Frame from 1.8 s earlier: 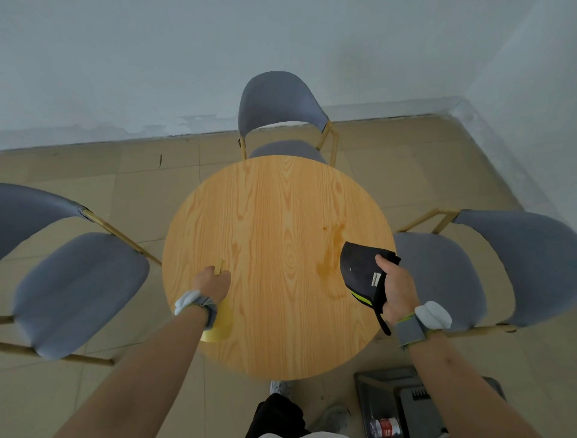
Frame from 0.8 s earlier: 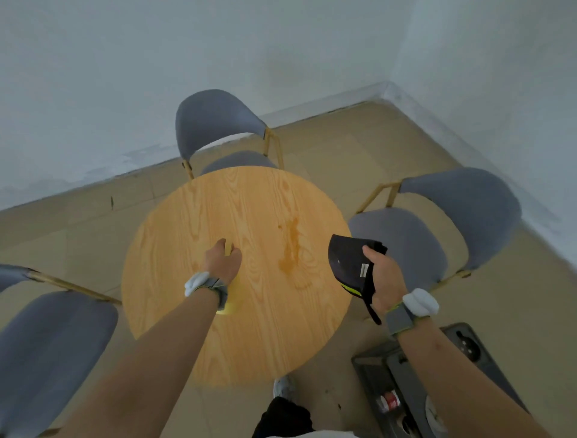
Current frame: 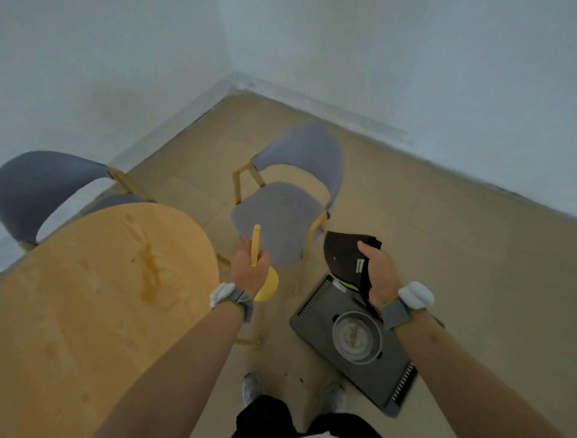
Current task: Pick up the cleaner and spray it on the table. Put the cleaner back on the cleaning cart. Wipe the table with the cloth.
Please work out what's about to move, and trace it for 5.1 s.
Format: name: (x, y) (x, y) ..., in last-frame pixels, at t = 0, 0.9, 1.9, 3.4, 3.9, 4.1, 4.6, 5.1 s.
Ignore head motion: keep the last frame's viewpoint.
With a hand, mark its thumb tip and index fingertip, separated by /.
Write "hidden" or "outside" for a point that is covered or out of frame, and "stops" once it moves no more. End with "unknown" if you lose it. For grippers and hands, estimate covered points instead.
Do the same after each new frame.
yellow spray bottle: (262, 274) (410, 299) (420, 313) (408, 317) (408, 317) hidden hidden hidden
black and yellow cloth: (348, 260) (455, 319) (459, 342) (231, 277) (141, 329) (147, 342) (172, 331) (177, 324)
left hand: (261, 254)/(259, 260) (426, 290)/(420, 294) (427, 324)/(420, 296) (238, 263)/(238, 249) (110, 331)/(110, 320) (107, 350)/(114, 336) (131, 346)/(131, 332) (170, 331)/(156, 329)
right hand: (356, 237)/(346, 239) (467, 318)/(459, 309) (473, 341)/(467, 335) (239, 239)/(223, 254) (146, 299)/(148, 315) (165, 313)/(168, 319) (188, 290)/(195, 285) (184, 321)/(201, 298)

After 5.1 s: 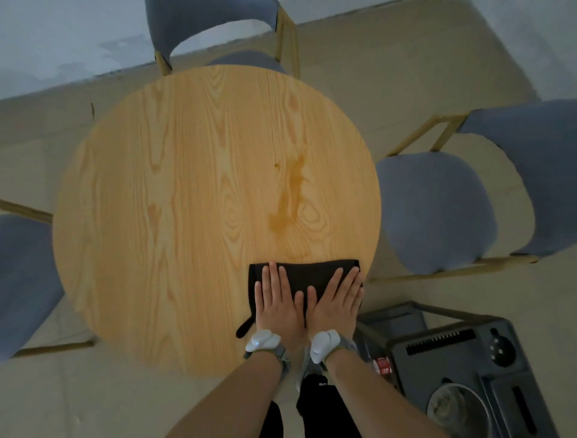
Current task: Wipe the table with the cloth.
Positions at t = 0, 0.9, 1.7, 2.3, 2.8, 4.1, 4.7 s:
black and yellow cloth: (304, 285) (299, 163) (301, 93) (318, 115) (336, 198) (260, 289) (246, 158)
left hand: (295, 291)/(276, 271) (289, 158)/(272, 148) (297, 90)/(289, 74) (316, 112)/(314, 95) (332, 198)/(327, 178) (254, 298)/(249, 275) (238, 158)/(232, 141)
right hand: (314, 288)/(342, 274) (305, 164)/(329, 150) (306, 94)/(319, 80) (328, 117)/(342, 102) (344, 201)/(359, 180) (266, 290)/(287, 268) (252, 154)/(267, 134)

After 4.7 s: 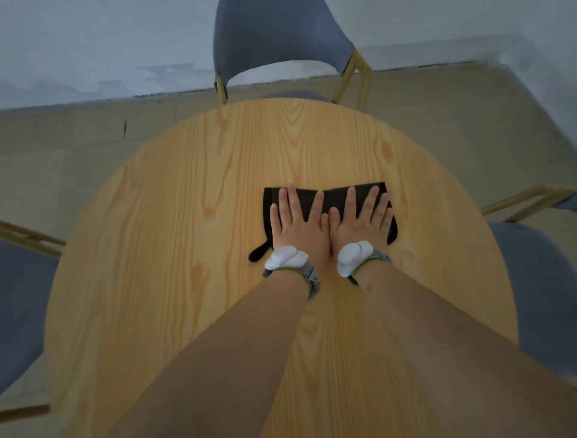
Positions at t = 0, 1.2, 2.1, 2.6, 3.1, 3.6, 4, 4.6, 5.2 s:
black and yellow cloth: (329, 213) (305, 137) (282, 402) outside (249, 339) (240, 171) (234, 121) (197, 167) (163, 332)
left hand: (323, 213)/(315, 190) (301, 139)/(291, 122) (271, 421)/(264, 375) outside (235, 349)/(228, 311) (231, 171)/(225, 152) (228, 122)/(220, 106) (185, 168)/(180, 149) (144, 345)/(142, 307)
right hand: (336, 210)/(357, 187) (310, 136)/(327, 118) (291, 401)/(314, 359) outside (257, 334)/(280, 298) (246, 168)/(264, 147) (240, 119)/(255, 100) (200, 163)/(216, 140) (170, 325)/(190, 286)

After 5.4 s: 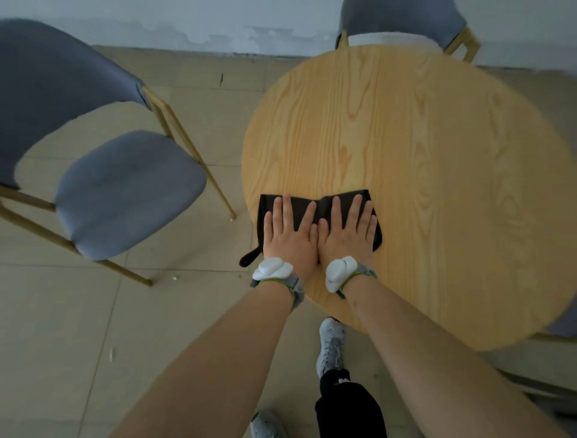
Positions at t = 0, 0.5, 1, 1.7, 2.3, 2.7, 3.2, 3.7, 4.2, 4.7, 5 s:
black and yellow cloth: (318, 223) (310, 255) (293, 155) (317, 67) (280, 124) (298, 211) (395, 282) (417, 299) (461, 308) (481, 310) (467, 303)
left hand: (312, 225)/(308, 203) (300, 255)/(299, 232) (287, 152)/(284, 134) (309, 63)/(306, 52) (271, 123)/(266, 109) (291, 213)/(285, 191) (389, 286)/(381, 258) (395, 280)/(385, 261) (431, 274)/(428, 278) (501, 256)/(480, 258) (448, 271)/(446, 278)
right hand: (325, 222)/(339, 202) (315, 256)/(335, 235) (300, 153)/(316, 135) (319, 63)/(331, 49) (281, 120)/(294, 103) (303, 210)/(317, 186) (401, 287)/(417, 263) (440, 299)/(456, 277) (508, 285)/(513, 266) (548, 299)/(548, 280) (501, 284)/(493, 262)

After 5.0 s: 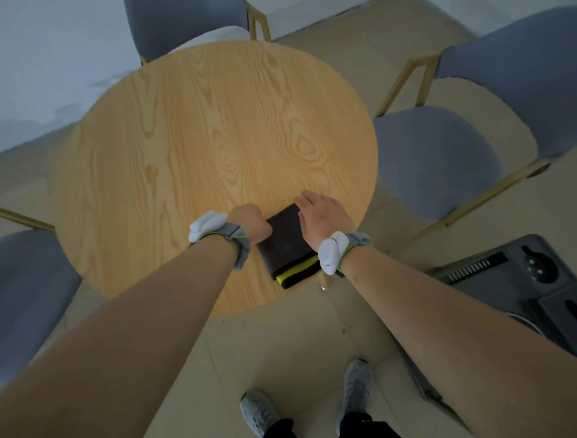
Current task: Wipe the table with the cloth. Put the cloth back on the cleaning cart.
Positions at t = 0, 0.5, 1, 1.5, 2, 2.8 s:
black and yellow cloth: (288, 246) (279, 242) (339, 189) outside outside outside
left hand: (261, 229)/(258, 236) (258, 214)/(262, 213) (315, 143)/(324, 144) outside outside outside
right hand: (305, 216)/(298, 200) (307, 217)/(301, 211) (382, 169)/(378, 175) outside outside outside

